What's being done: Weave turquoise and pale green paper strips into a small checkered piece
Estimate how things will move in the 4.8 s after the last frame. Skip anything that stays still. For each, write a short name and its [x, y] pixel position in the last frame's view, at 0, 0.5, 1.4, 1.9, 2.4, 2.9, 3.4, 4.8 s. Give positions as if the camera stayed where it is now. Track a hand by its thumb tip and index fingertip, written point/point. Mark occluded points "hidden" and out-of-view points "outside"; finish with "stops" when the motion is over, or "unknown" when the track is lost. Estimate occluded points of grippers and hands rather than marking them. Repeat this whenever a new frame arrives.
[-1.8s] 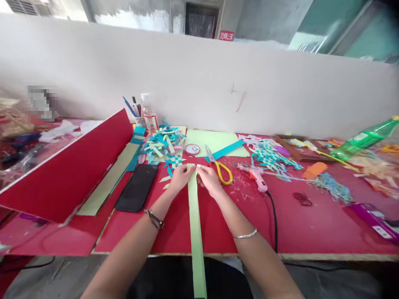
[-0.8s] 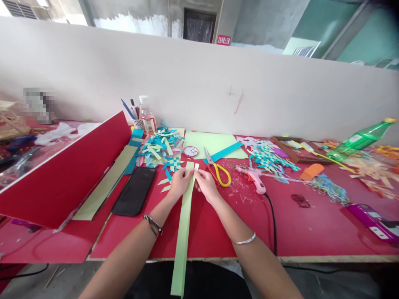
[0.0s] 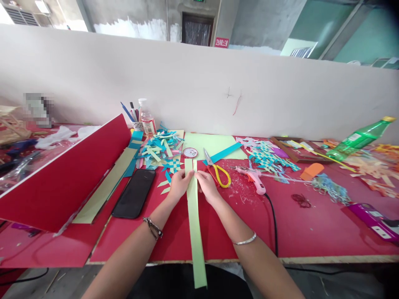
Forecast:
wide pale green paper strip: [194, 218] [197, 208] [196, 205] [190, 197] [193, 196] [199, 193] [192, 193] [193, 184]
right hand: [195, 174]/[199, 181] [195, 171]/[203, 180] [196, 171]/[201, 181] [196, 171]/[200, 180] [195, 172]/[202, 181] [202, 168]/[203, 178] [196, 171]/[201, 181] [197, 170]/[199, 181]

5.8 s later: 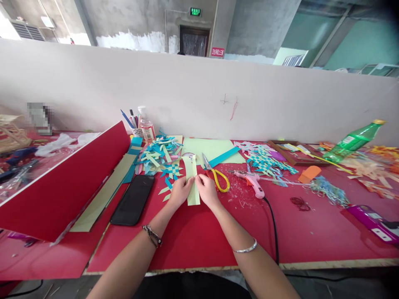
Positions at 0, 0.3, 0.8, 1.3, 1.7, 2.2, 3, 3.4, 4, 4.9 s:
wide pale green paper strip: [190, 173] [184, 169] [189, 169] [182, 168] [183, 164] [175, 161] [185, 163] [190, 166] [196, 204] [240, 229]
narrow pale green paper strip: [195, 166] [199, 164] [195, 166] [203, 163] [194, 167] [206, 163] [198, 105] [193, 149] stops
left hand: [194, 178]/[190, 187] [192, 176]/[189, 186] [194, 178]/[191, 187] [195, 178]/[192, 188] [194, 177]/[189, 188] [186, 173]/[184, 186] [194, 177]/[190, 186] [197, 178]/[194, 186] [164, 196]/[164, 189] [196, 245]/[202, 234]
right hand: [197, 176]/[201, 186] [198, 175]/[201, 184] [196, 176]/[199, 186] [201, 173]/[200, 182] [196, 175]/[198, 186] [210, 169]/[208, 178] [199, 121]/[198, 121] [195, 160]/[194, 158] [204, 212]/[205, 209] [211, 229]/[209, 235]

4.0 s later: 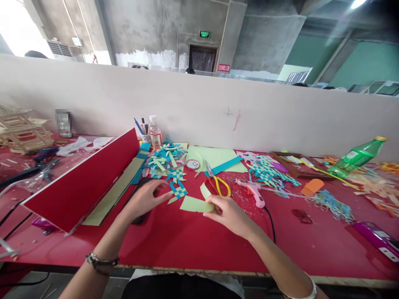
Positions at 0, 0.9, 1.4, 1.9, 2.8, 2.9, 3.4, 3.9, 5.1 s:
wide pale green paper strip: [198, 205] [240, 234] [232, 236] [231, 232] [193, 233] [193, 233] [232, 230] [209, 234] [208, 233]
left hand: [170, 196]/[169, 190] [196, 246]/[203, 236] [190, 239]/[191, 242] [185, 234]/[184, 239] [179, 229]/[176, 231] [175, 226]/[176, 225] [201, 274]/[197, 242] [209, 275]/[204, 236] [200, 231]/[195, 234]
right hand: [206, 213]/[206, 211] [212, 233]/[209, 238] [204, 237]/[201, 241] [198, 233]/[200, 239] [198, 230]/[202, 235] [198, 230]/[202, 235] [198, 230]/[202, 235] [214, 231]/[219, 237] [221, 232]/[225, 238]

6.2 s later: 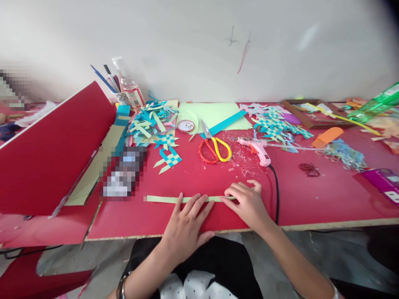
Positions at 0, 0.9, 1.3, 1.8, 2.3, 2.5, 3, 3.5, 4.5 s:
wide pale green paper strip: [211, 199] [210, 198] [215, 202] [208, 203] [199, 203] [200, 204] [199, 203] [200, 201] [208, 207]
left hand: [215, 233]/[214, 204] [216, 235]/[215, 204] [221, 237]/[216, 204] [217, 235]/[212, 203] [185, 237]/[178, 205] [168, 236]/[164, 208] [162, 236]/[164, 210] [162, 235]/[164, 209] [170, 239]/[168, 241]
right hand: [222, 196]/[228, 200] [251, 192]/[255, 198] [247, 202]/[244, 190] [210, 226]/[211, 204] [209, 226]/[208, 203] [209, 226]/[209, 203] [158, 248]/[167, 206] [221, 222]/[223, 198] [183, 234]/[178, 232]

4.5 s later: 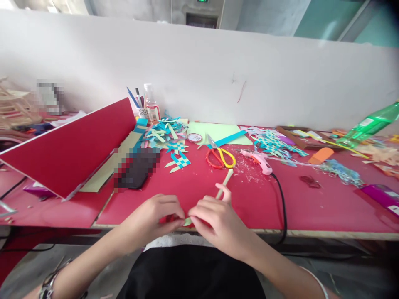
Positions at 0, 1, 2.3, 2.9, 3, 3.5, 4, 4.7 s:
wide pale green paper strip: [219, 193] [198, 201] [195, 198] [206, 193] [208, 194] [204, 193] [203, 198] [203, 202]
left hand: [183, 219]/[180, 225] [156, 199]/[148, 206] [179, 194]/[175, 200] [202, 197]/[194, 204] [199, 195]/[193, 209] [167, 192]/[162, 207] [188, 197]/[182, 212] [193, 200]/[190, 205]
right hand: [196, 215]/[190, 218] [247, 201]/[248, 206] [204, 197]/[207, 207] [214, 195]/[213, 200] [220, 195]/[219, 200] [249, 194]/[252, 198] [210, 195]/[210, 202] [207, 199]/[214, 208]

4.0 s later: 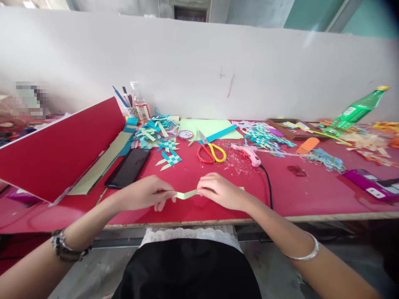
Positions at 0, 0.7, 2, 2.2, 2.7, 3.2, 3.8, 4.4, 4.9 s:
wide pale green paper strip: [190, 194] [191, 198] [184, 189] [169, 184] [134, 177] [201, 167] [193, 182] [194, 192] [202, 168]
left hand: [175, 193]/[170, 208] [181, 196]/[178, 202] [173, 189]/[166, 202] [163, 187]/[148, 198] [185, 179]/[180, 183] [146, 164]/[139, 170] [180, 184]/[177, 188] [192, 194]/[182, 197] [144, 161]/[145, 168]
right hand: [197, 190]/[198, 197] [193, 194]/[201, 203] [236, 185]/[236, 192] [241, 172]/[241, 178] [193, 181]/[199, 188] [234, 170]/[238, 179] [230, 178]/[229, 186] [199, 192]/[197, 193] [230, 179]/[229, 187]

